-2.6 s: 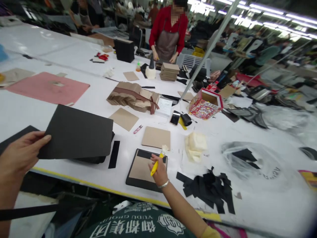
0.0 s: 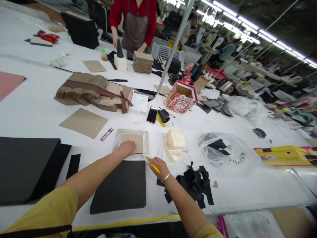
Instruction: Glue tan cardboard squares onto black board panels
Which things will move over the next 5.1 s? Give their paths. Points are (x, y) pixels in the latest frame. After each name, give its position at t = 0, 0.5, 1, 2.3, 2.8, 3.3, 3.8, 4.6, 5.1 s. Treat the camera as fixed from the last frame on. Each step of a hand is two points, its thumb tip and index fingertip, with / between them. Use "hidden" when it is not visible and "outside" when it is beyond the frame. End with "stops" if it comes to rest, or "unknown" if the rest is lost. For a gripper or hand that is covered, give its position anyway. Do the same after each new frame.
yellow glue brush: (154, 166) (150, 162) (155, 178) (147, 183) (147, 180) (145, 180) stops
tan cardboard square: (132, 141) (118, 131) (121, 170) (121, 181) (122, 179) (121, 179) stops
left hand: (134, 152)/(134, 148) (115, 144)/(113, 141) (86, 181)/(90, 176) (97, 186)/(97, 190) stops
right hand: (150, 164)/(148, 160) (146, 159)/(147, 157) (146, 179)/(150, 176) (144, 181)/(145, 179) stops

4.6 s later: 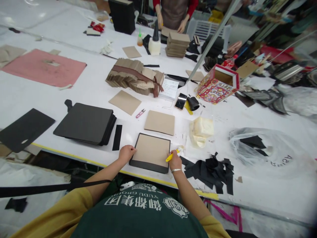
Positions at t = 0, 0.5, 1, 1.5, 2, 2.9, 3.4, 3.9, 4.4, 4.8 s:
yellow glue brush: (171, 156) (170, 157) (174, 145) (167, 143) (195, 163) (172, 157) (172, 145) (171, 143) (171, 143) (162, 150)
black fabric strip: hidden hidden hidden hidden (187, 163) (167, 154) (155, 141) (155, 139) (156, 139) (153, 140)
left hand: (136, 150)/(135, 153) (136, 150)/(134, 153) (147, 159)/(152, 156) (147, 160)/(152, 155) (146, 160)/(152, 156) (162, 153)/(161, 155) (142, 138)/(140, 143) (143, 137)/(140, 141) (142, 137)/(140, 139) (146, 152)/(148, 140)
right hand: (169, 155)/(171, 154) (169, 156)/(170, 155) (172, 141)/(169, 140) (164, 141)/(162, 141) (191, 158)/(189, 153) (168, 158)/(169, 153) (169, 145)/(171, 143) (168, 143)/(170, 141) (169, 143)/(171, 141) (163, 151)/(160, 147)

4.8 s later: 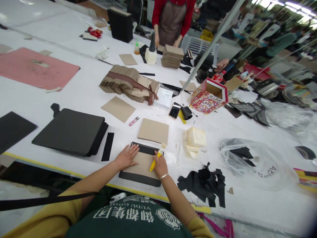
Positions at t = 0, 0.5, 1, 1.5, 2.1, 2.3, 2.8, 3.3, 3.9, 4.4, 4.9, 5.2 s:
yellow glue brush: (155, 161) (158, 164) (149, 168) (163, 169) (204, 161) (201, 160) (211, 165) (152, 132) (169, 124) (178, 146) (180, 148) (171, 149)
black board panel: (71, 131) (76, 131) (112, 149) (144, 165) stops
tan cardboard square: (154, 131) (154, 131) (154, 131) (154, 131) (154, 131) (154, 131) (154, 131) (154, 131) (154, 131) (154, 131) (158, 124) (151, 129)
left hand: (138, 164)/(140, 150) (62, 132)/(37, 124) unknown
right hand: (155, 162)/(152, 158) (156, 164)/(156, 156) (142, 167)/(147, 160) (160, 168)/(162, 165) (203, 159)/(200, 158) (197, 159)/(196, 158) (207, 161)/(204, 162) (150, 131)/(149, 131) (167, 121)/(166, 123) (175, 143)/(173, 145) (178, 146)/(176, 144) (164, 146)/(168, 145)

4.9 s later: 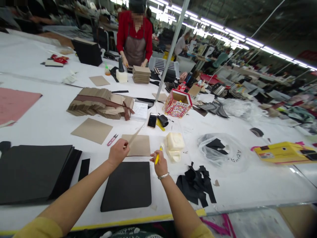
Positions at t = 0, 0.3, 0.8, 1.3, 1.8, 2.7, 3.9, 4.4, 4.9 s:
yellow glue brush: (158, 156) (149, 159) (163, 174) (154, 177) (152, 176) (151, 175) (124, 164) (173, 179) (171, 183)
tan cardboard square: (134, 137) (127, 144) (134, 173) (129, 180) stops
left hand: (128, 145)/(128, 145) (121, 153)/(119, 153) (106, 178)/(108, 178) (106, 189)/(107, 191) (107, 188)/(107, 192) (106, 188)/(106, 192) (122, 192)/(127, 179) stops
right hand: (155, 154)/(154, 153) (142, 158)/(146, 157) (156, 177)/(160, 174) (149, 176)/(151, 175) (149, 176)/(150, 174) (148, 176)/(149, 173) (119, 161)/(118, 164) (169, 177)/(167, 173) (169, 185)/(167, 183)

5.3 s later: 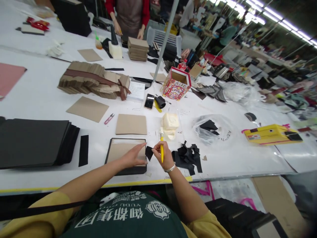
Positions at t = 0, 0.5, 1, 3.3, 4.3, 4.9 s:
yellow glue brush: (162, 151) (155, 146) (146, 145) (134, 143) (140, 136) (122, 136)
black board panel: (30, 142) (30, 142) (30, 142) (43, 131) (126, 155) (127, 157)
black fabric strip: (149, 153) (128, 146) (127, 141) (118, 139) hidden hidden
left hand: (146, 162)/(147, 145) (115, 150)/(117, 154) (114, 142)/(112, 146) (26, 142)/(23, 139) (121, 169)/(127, 166) (125, 179)/(131, 170)
right hand: (154, 150)/(157, 146) (149, 145)/(153, 143) (143, 144)/(145, 142) (126, 146)/(130, 141) (135, 136)/(134, 136) (119, 137)/(118, 139)

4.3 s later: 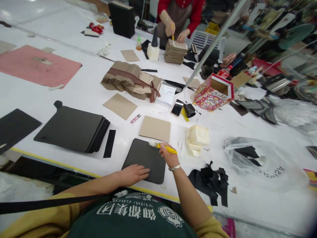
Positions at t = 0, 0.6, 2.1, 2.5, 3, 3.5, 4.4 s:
yellow glue brush: (166, 148) (147, 142) (169, 135) (168, 136) (181, 141) (168, 167) (167, 165)
tan cardboard square: (155, 129) (155, 129) (155, 129) (157, 128) (159, 132) (147, 158) (147, 158)
left hand: (140, 176)/(146, 175) (141, 187)/(148, 179) (144, 128)/(143, 128) (146, 128)/(146, 125) (145, 130)/(143, 131) (132, 154)/(130, 157) (132, 153)/(130, 157)
right hand: (162, 147)/(159, 146) (144, 143)/(142, 144) (164, 137)/(168, 134) (164, 136)/(167, 134) (177, 139)/(179, 139) (166, 163)/(166, 164) (165, 162)/(166, 162)

